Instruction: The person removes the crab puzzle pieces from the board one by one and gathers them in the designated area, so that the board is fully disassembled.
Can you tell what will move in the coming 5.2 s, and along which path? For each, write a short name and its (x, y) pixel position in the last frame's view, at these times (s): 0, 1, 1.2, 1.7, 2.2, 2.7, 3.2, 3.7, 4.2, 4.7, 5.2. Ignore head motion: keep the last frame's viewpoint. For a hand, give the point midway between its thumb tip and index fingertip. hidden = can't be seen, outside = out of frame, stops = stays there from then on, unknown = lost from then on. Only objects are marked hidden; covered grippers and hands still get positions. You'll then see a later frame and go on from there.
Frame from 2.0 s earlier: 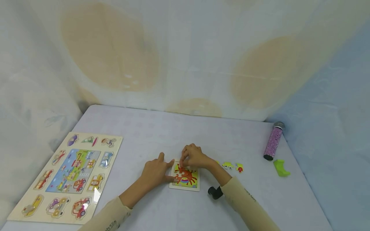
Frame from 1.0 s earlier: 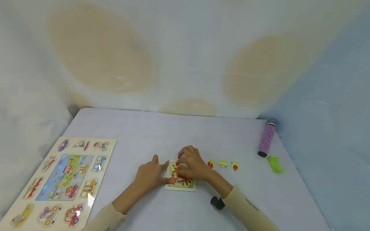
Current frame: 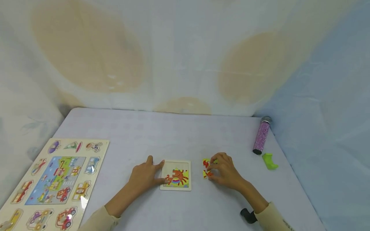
left hand: (167, 172) (174, 190) (175, 191) (175, 190) (183, 189) (186, 187) (176, 188) (170, 172) stops
right hand: (209, 175) (177, 171) (176, 170) (175, 170) (178, 168) (178, 169) (177, 173) (179, 174) (179, 171) (178, 173) (178, 175)

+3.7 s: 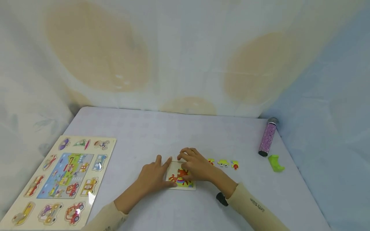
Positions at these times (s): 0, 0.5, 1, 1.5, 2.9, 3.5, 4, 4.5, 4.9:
orange crab body puzzle piece: (182, 173) (181, 171) (182, 172) (182, 173) (182, 170) (224, 175) stops
left hand: (175, 171) (175, 172) (175, 169) (177, 170) (176, 170) (176, 170) (176, 170) (186, 192) (185, 192)
right hand: (183, 174) (183, 170) (183, 173) (183, 174) (184, 171) (225, 174) (220, 172) (189, 173) (187, 173)

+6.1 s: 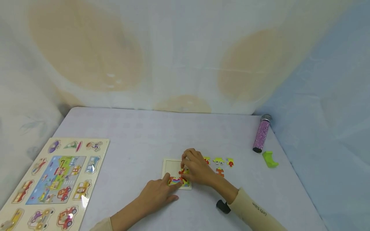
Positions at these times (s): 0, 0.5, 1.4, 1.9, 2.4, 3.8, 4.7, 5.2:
yellow and red crab side puzzle piece: (184, 172) (184, 173) (184, 167) (224, 171) (233, 174) stops
left hand: (181, 192) (181, 191) (181, 192) (180, 192) (181, 192) (176, 195) (175, 195) (174, 197)
right hand: (182, 172) (182, 173) (184, 168) (221, 172) (231, 174) (169, 180) (170, 180) (170, 182)

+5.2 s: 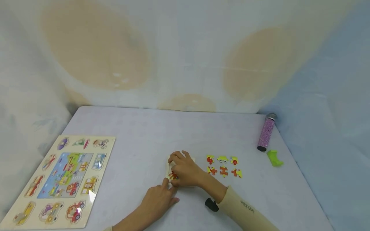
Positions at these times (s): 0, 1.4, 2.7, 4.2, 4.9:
corner puzzle piece with red crab legs: (173, 175) (213, 182) hidden hidden hidden
left hand: (178, 195) (180, 191) (188, 196) (188, 201) (189, 199)
right hand: (174, 180) (204, 180) (179, 182) stops

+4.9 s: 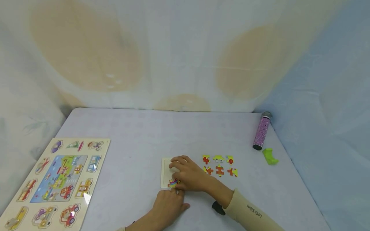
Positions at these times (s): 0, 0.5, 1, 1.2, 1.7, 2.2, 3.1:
rainbow striped puzzle piece: (173, 183) (179, 176) (221, 183) (223, 184) hidden hidden hidden
yellow and blue corner puzzle piece: (185, 179) (185, 179) (185, 179) (185, 179) (185, 179) (184, 179) (206, 173)
left hand: (185, 200) (187, 196) (189, 191) (186, 190) (173, 177) (166, 171) (165, 172)
right hand: (175, 184) (181, 179) (220, 184) (224, 186) (204, 180) (186, 179) (208, 176)

